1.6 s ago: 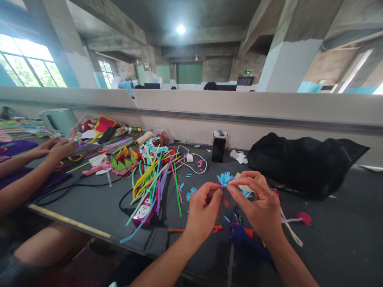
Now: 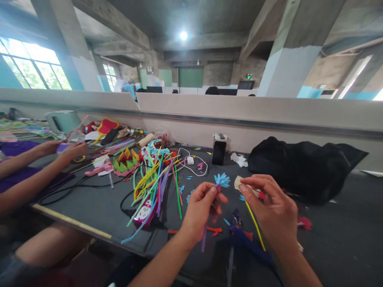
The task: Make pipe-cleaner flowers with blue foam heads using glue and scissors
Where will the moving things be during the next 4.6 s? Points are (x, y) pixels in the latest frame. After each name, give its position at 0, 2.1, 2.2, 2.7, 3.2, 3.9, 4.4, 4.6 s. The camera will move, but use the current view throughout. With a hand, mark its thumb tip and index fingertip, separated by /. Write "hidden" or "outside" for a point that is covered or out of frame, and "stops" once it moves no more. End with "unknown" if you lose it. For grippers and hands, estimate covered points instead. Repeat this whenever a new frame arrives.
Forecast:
blue flower with purple stem: (220, 187) (196, 177) (200, 177) (214, 181) (212, 182) (220, 186) (223, 188) (223, 189)
small blue petal piece: hidden hidden hidden (221, 192) (212, 191) (224, 188) stops
left hand: (219, 186)/(219, 193) (198, 178)/(200, 181) (200, 180)/(202, 182) (214, 182)/(214, 188) (214, 184)/(212, 187) (219, 188)/(219, 194) (223, 191)/(222, 198) (223, 192)/(223, 198)
right hand: (242, 188)/(243, 184) (204, 203)/(201, 200) (212, 200)/(205, 198) (225, 191)/(224, 190) (228, 188)/(228, 191) (230, 190)/(229, 190) stops

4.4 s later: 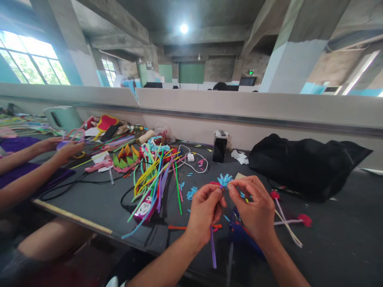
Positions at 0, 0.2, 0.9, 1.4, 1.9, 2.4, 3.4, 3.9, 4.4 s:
blue flower with purple stem: (223, 185) (223, 185) (224, 187) (224, 188) (222, 187) (228, 190) (199, 173) (200, 175) (216, 183)
blue hot glue gun: (239, 232) (239, 232) (239, 232) (239, 232) (239, 232) (239, 232) (239, 232) (243, 226) (260, 221)
left hand: (224, 188)/(223, 195) (224, 189)/(224, 195) (224, 191)/(224, 195) (223, 189)/(226, 194) (223, 191)/(223, 194) (231, 195)/(230, 201) (201, 176)/(203, 180) (203, 178)/(204, 183) (217, 186)/(218, 193)
right hand: (232, 185)/(231, 188) (233, 186)/(232, 188) (233, 186)/(233, 189) (237, 184)/(237, 177) (234, 187)/(235, 181) (234, 185)/(234, 182) (246, 222)/(242, 216) (254, 236)/(247, 222) (260, 239)/(254, 232)

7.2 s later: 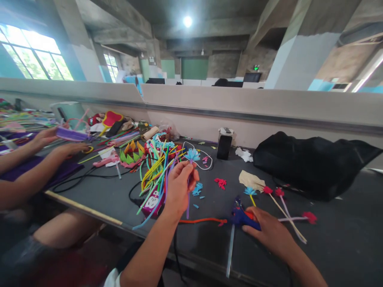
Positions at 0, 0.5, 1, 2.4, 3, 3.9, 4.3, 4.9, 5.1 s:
blue flower with purple stem: (191, 162) (204, 167) (208, 172) (257, 211) (259, 213) (251, 230) (257, 234) stops
left hand: (194, 164)/(195, 168) (206, 170)/(206, 175) (211, 176)/(210, 182) (253, 219)/(257, 227) (257, 221)/(257, 229) (253, 235)/(251, 241) (259, 242)/(253, 245) (258, 239)/(253, 248) (260, 241)/(255, 248)
right hand: (247, 225)/(246, 216) (206, 194)/(205, 193) unknown

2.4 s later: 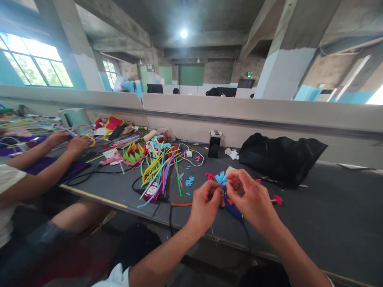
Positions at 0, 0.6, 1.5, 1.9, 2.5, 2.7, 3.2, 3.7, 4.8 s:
blue flower with purple stem: (221, 183) (224, 184) (219, 196) (221, 197) (223, 197) (223, 197) (224, 198) (213, 186) (204, 175)
left hand: (221, 189)/(223, 194) (223, 190)/(224, 196) (220, 199)/(220, 205) (222, 201)/(221, 207) (223, 201)/(221, 209) (224, 202)/(222, 209) (226, 204)/(224, 210) (216, 188)/(216, 189) (204, 176)/(204, 180)
right hand: (231, 184)/(229, 181) (231, 185)/(231, 181) (230, 210)/(229, 209) (228, 202)/(226, 199) (230, 204)/(227, 200) (230, 203)/(227, 201) (233, 201)/(231, 203) (228, 195)/(227, 191) (211, 192)/(207, 194)

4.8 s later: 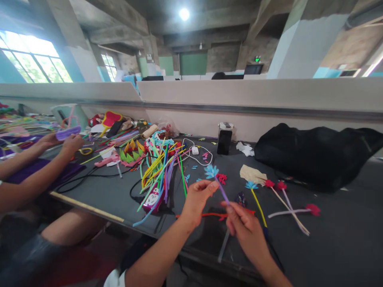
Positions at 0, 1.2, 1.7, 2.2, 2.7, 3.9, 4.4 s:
blue flower with purple stem: (217, 182) (276, 199) (273, 204) stops
left hand: (219, 183)/(217, 188) (209, 198)/(210, 201) (185, 174)/(186, 175) (163, 166)/(160, 164) (164, 167)/(163, 170) (163, 163)/(159, 162) (163, 162)/(159, 162)
right hand: (229, 206)/(221, 206) (282, 211)/(281, 209) (290, 211)/(288, 211) (287, 209)/(285, 210) (286, 208)/(285, 211) (279, 209)/(278, 210) (252, 224)/(248, 223)

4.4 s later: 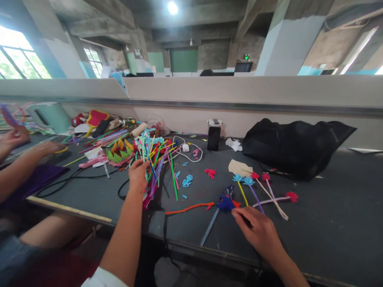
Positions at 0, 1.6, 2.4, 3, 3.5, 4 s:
dark blue pipe cleaner: (151, 166) (154, 171) (159, 177) hidden hidden hidden
left hand: (151, 161)/(147, 161) (150, 161)/(148, 158) (153, 172)/(154, 174) (148, 167)/(147, 167) (162, 170)/(158, 174) (152, 161)/(151, 165)

